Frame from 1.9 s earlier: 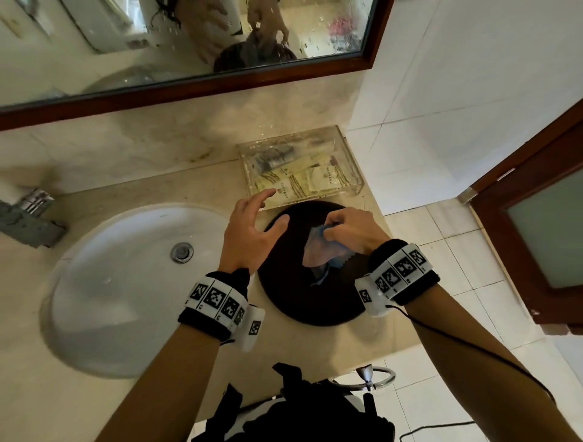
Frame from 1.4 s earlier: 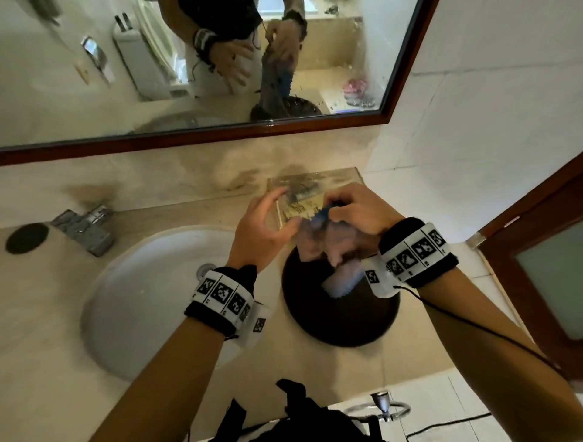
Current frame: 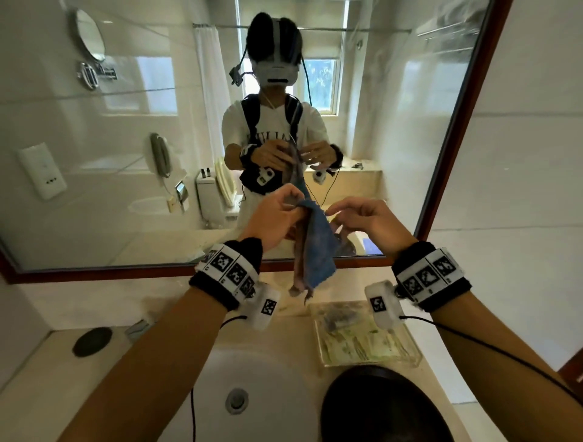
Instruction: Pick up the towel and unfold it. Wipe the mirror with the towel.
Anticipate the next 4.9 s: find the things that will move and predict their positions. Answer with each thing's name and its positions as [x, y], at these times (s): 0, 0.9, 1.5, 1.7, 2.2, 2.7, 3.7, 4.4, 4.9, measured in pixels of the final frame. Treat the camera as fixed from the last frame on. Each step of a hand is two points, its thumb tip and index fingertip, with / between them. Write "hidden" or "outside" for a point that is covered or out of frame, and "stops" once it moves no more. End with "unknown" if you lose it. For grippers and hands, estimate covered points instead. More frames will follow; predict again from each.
blue and pink towel: [314, 246] [327, 234] [313, 225] [315, 224] [349, 208] [417, 175] [432, 86] [424, 67] [441, 24]
left hand: [305, 208]/[305, 205] [285, 196]/[292, 173] [305, 199]/[305, 192] [311, 191]/[313, 186] [346, 177]/[352, 160] [404, 147]/[410, 135] [413, 64]/[424, 55] [398, 41]/[401, 13] [401, 35]/outside
right hand: [335, 217]/[326, 215] [323, 193]/[323, 195] [312, 178]/[310, 176] [323, 182]/[324, 160] [372, 172]/[368, 165] [440, 147]/[440, 126] [447, 70]/[468, 32] [403, 82]/[418, 45] [413, 25]/outside

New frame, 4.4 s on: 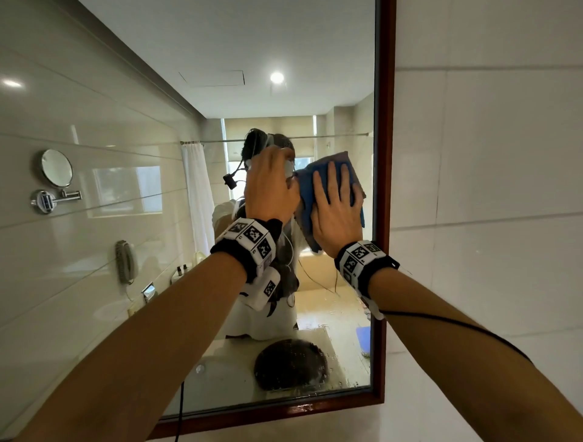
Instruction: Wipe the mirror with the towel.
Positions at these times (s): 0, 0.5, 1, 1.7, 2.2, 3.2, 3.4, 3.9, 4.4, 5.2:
blue and pink towel: [330, 193] [334, 158] [339, 181] [343, 177] [341, 273] [343, 296] [343, 297] [329, 225] [322, 292] [333, 329]
left hand: [292, 177]/[290, 154] [294, 171]/[283, 143] [295, 190]/[288, 161] [295, 213]/[290, 180] [305, 239]/[296, 207] [298, 261]/[295, 229] [297, 267]/[293, 235] [293, 271]/[264, 225] [283, 280]/[266, 242] [286, 293]/[278, 265]
right hand: [312, 208]/[320, 175] [307, 160]/[319, 130] [316, 184]/[330, 156] [320, 175]/[336, 147] [318, 280]/[332, 252] [323, 301]/[338, 275] [322, 301]/[338, 275] [307, 227]/[322, 200] [299, 302]/[311, 275] [310, 337]/[327, 311]

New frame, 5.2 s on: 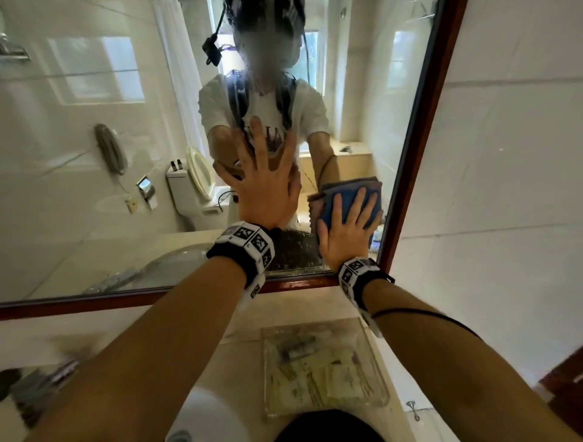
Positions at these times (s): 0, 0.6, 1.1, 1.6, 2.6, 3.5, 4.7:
blue and pink towel: [347, 211] [371, 149] [361, 194] [357, 230] [305, 231] [353, 244] [354, 246]
left hand: [298, 165]/[290, 129] [301, 169]/[289, 131] [305, 171]/[290, 135] [303, 172]/[289, 136] [271, 188]/[267, 153] [274, 188]/[267, 155] [277, 191]/[266, 157]
right hand: [321, 219]/[342, 192] [342, 150]/[369, 121] [333, 199]/[357, 171] [333, 230]/[357, 208] [291, 250]/[287, 225] [337, 239]/[366, 230] [356, 232]/[356, 235]

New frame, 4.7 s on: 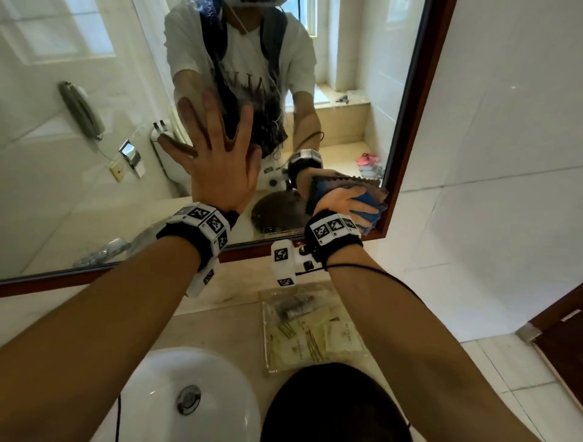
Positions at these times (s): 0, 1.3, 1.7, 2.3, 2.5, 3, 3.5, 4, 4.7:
blue and pink towel: [351, 203] [309, 191] [301, 199] [236, 228] [276, 229] [288, 218] [165, 211] [159, 219] [229, 220]
left hand: [260, 144]/[244, 103] [189, 155]/[168, 112] [186, 162]/[173, 122] [183, 167]/[174, 128] [183, 167]/[174, 128] [161, 172]/[153, 136] [68, 173]/[59, 136] [75, 175]/[56, 135] [73, 185]/[47, 143]
right hand: [353, 188]/[353, 191] [289, 190]/[318, 171] [281, 198]/[312, 182] [213, 242]/[227, 215] [254, 236]/[281, 215] [270, 213]/[304, 204] [136, 212]/[167, 192] [146, 241]/[143, 211] [207, 225]/[232, 202]

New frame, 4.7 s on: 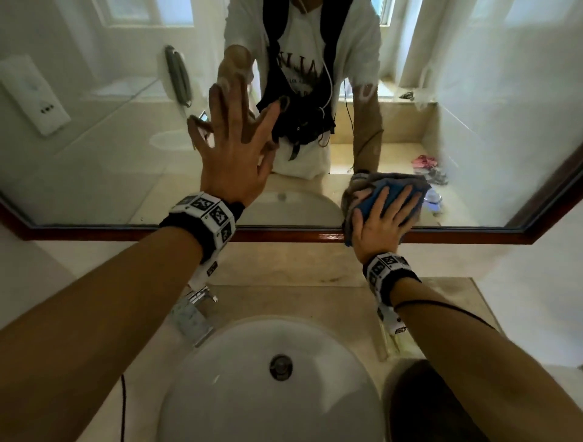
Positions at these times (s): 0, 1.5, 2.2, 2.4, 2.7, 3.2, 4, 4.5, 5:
blue and pink towel: [385, 202] [263, 178] [293, 167] [262, 168] [201, 176] [157, 207] [200, 210] [155, 188] [112, 205]
left hand: [274, 145]/[271, 100] [150, 161]/[148, 122] [122, 163]/[108, 115] [100, 166]/[84, 113] [84, 172]/[80, 118] [84, 175]/[85, 119] [66, 177]/[64, 117] [13, 184]/outside [4, 212]/outside
right hand: [359, 203]/[392, 184] [242, 198]/[248, 164] [267, 166]/[307, 154] [235, 168]/[272, 151] [170, 184]/[194, 157] [149, 229]/[134, 205] [186, 234]/[181, 209] [145, 215]/[128, 186] [108, 232]/[85, 210]

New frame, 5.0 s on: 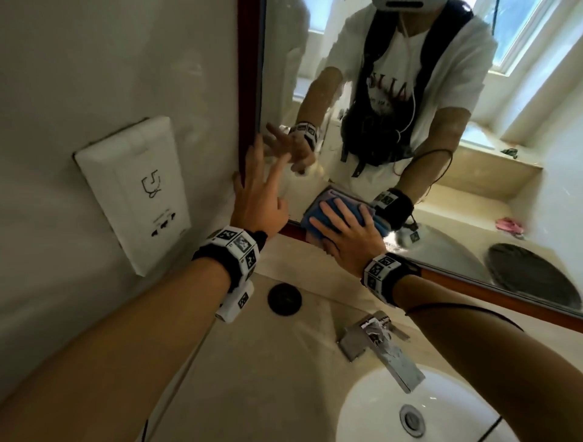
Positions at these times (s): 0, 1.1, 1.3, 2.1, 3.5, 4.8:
blue and pink towel: [343, 216] [351, 178] [336, 160] [307, 84] [288, 159] [277, 188]
left hand: [273, 201]/[286, 155] [372, 204]/[332, 176] [370, 177]/[336, 146] [346, 111]/[329, 55] [310, 191]/[316, 147] [304, 202]/[276, 169]
right hand: [326, 240]/[316, 213] [381, 206]/[375, 155] [414, 180]/[404, 125] [389, 67]/[417, 2] [387, 102]/[417, 53] [384, 108]/[407, 59]

